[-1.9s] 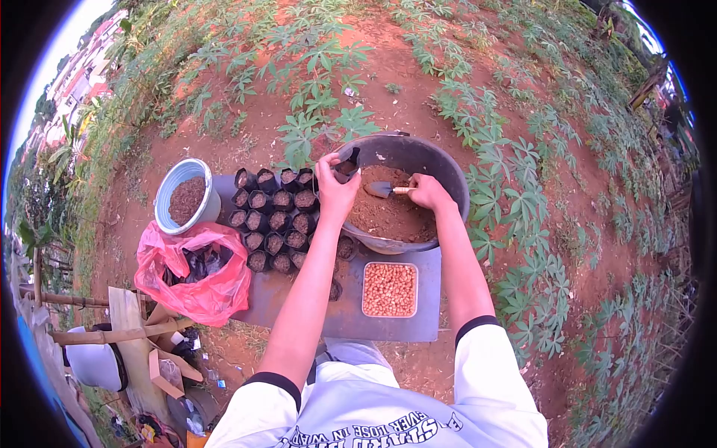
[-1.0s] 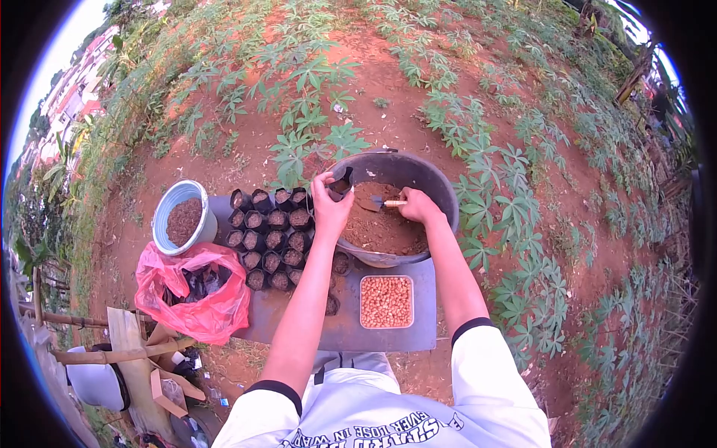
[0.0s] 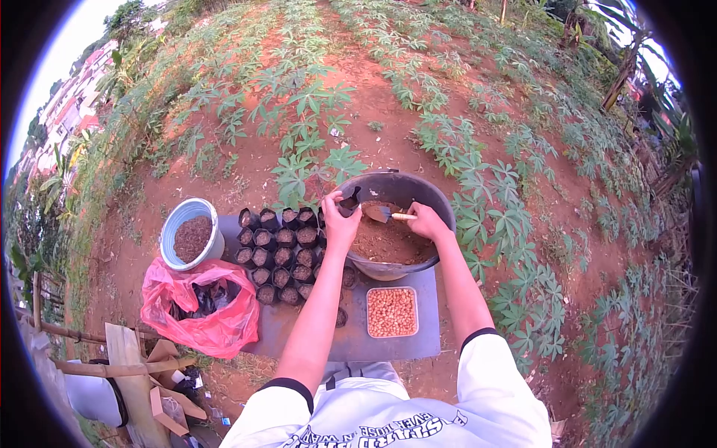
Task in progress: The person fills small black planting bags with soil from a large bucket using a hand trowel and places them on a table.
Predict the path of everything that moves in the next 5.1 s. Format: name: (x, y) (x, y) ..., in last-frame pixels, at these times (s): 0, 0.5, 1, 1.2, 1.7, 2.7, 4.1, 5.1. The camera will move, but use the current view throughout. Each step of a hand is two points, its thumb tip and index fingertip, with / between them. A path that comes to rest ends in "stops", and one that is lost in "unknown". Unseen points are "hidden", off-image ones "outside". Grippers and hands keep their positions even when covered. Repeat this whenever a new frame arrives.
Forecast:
small black planting bag: (348, 204) (354, 205) (363, 212) (363, 213) (363, 210) (356, 205) stops
hand trowel with wooden handle: (391, 215) (417, 216) (406, 212) (395, 213) (386, 200) (393, 201) (388, 222) (389, 221)
left hand: (359, 207)/(341, 194) (364, 209)/(343, 191) (371, 218)/(354, 192) (372, 222)/(356, 193) (373, 219)/(356, 193) (366, 210)/(347, 191) stops
right hand: (411, 220)/(412, 216) (443, 226)/(441, 220) (436, 215)/(433, 209) (424, 216)/(422, 211) (408, 199)/(406, 193) (415, 205)/(412, 198) (412, 226)/(406, 219) (415, 227)/(408, 220)

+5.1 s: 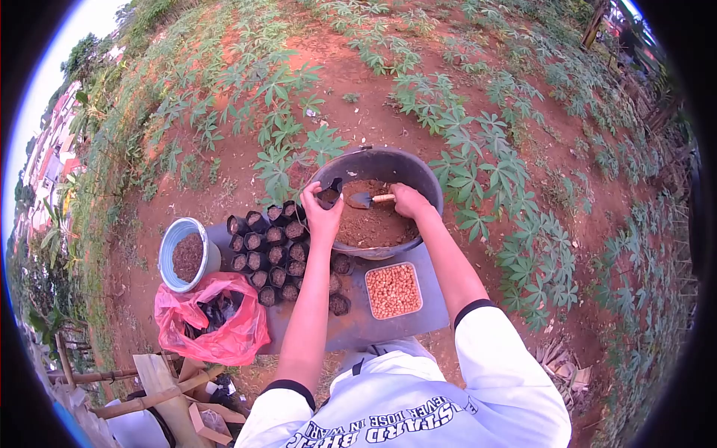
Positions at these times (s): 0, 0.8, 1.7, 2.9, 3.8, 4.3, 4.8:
small black planting bag: (328, 194) (325, 194) (336, 196) (344, 201) (341, 197) (332, 197) (330, 195)
hand trowel with wooden handle: (372, 199) (387, 189) (384, 187) (367, 184) (378, 189) (367, 200) (371, 197)
left hand: (340, 196)/(317, 182) (337, 196)/(314, 186) (347, 203)/(323, 181) (354, 207)/(335, 183) (351, 203)/(331, 182) (344, 198)/(323, 183) (341, 198)/(320, 184)
right hand: (400, 201)/(392, 195) (419, 191)/(412, 185) (422, 192)/(414, 183) (404, 179)/(398, 174) (409, 198)/(400, 181) (391, 206)/(385, 194) (389, 201)/(387, 193)

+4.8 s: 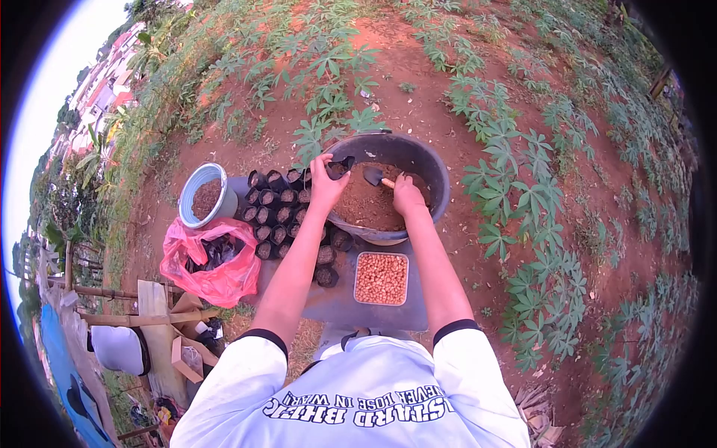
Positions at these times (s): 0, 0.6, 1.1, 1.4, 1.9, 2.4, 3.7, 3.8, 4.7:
hand trowel with wooden handle: (382, 180) (380, 185) (378, 187) (378, 190) (380, 190) (377, 185) (370, 171) (366, 172) (343, 161)
right hand: (399, 189)/(400, 182) (397, 194)/(398, 186) (401, 199)/(398, 191) (401, 198)/(397, 191) (401, 196)/(400, 192) (401, 196)/(397, 190) (404, 178)/(398, 172) (400, 177)/(394, 171) (363, 155)/(367, 153)

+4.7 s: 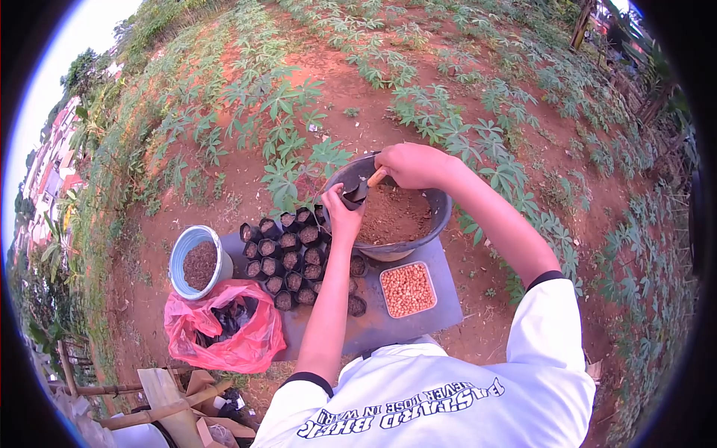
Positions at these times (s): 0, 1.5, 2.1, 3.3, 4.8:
hand trowel with wooden handle: (369, 184) (375, 188) (373, 197) (376, 201) (378, 207)
right hand: (388, 173)/(389, 172) (401, 190)/(391, 181) (397, 194)/(390, 187) (398, 199)/(392, 197) (396, 201)/(395, 198)

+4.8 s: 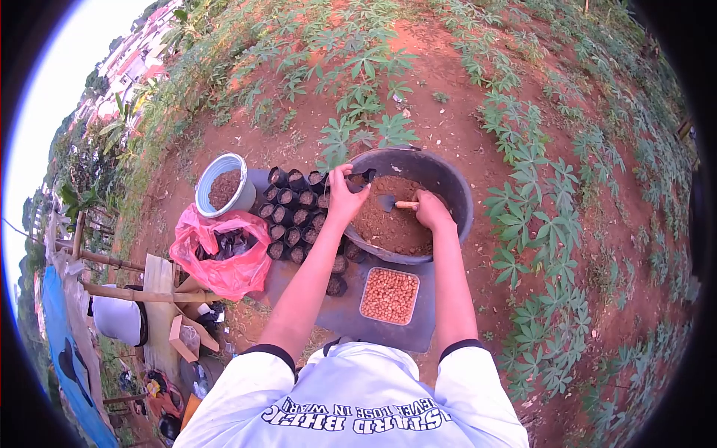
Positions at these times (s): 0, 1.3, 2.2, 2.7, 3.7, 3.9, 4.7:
hand trowel with wooden handle: (395, 204) (421, 191) (394, 190) (377, 188) (434, 194) (417, 198) (396, 196)
left hand: (368, 186)/(351, 166) (370, 188)/(349, 161) (375, 194)/(357, 164) (376, 200)/(361, 165) (375, 191)/(359, 166) (375, 189)/(359, 166) (370, 185)/(352, 166)
right hand: (416, 207)/(417, 203) (442, 202)/(443, 202) (421, 201)/(421, 198) (404, 193)/(408, 189) (455, 208)/(458, 199) (440, 211)/(440, 203) (421, 201)/(418, 190)

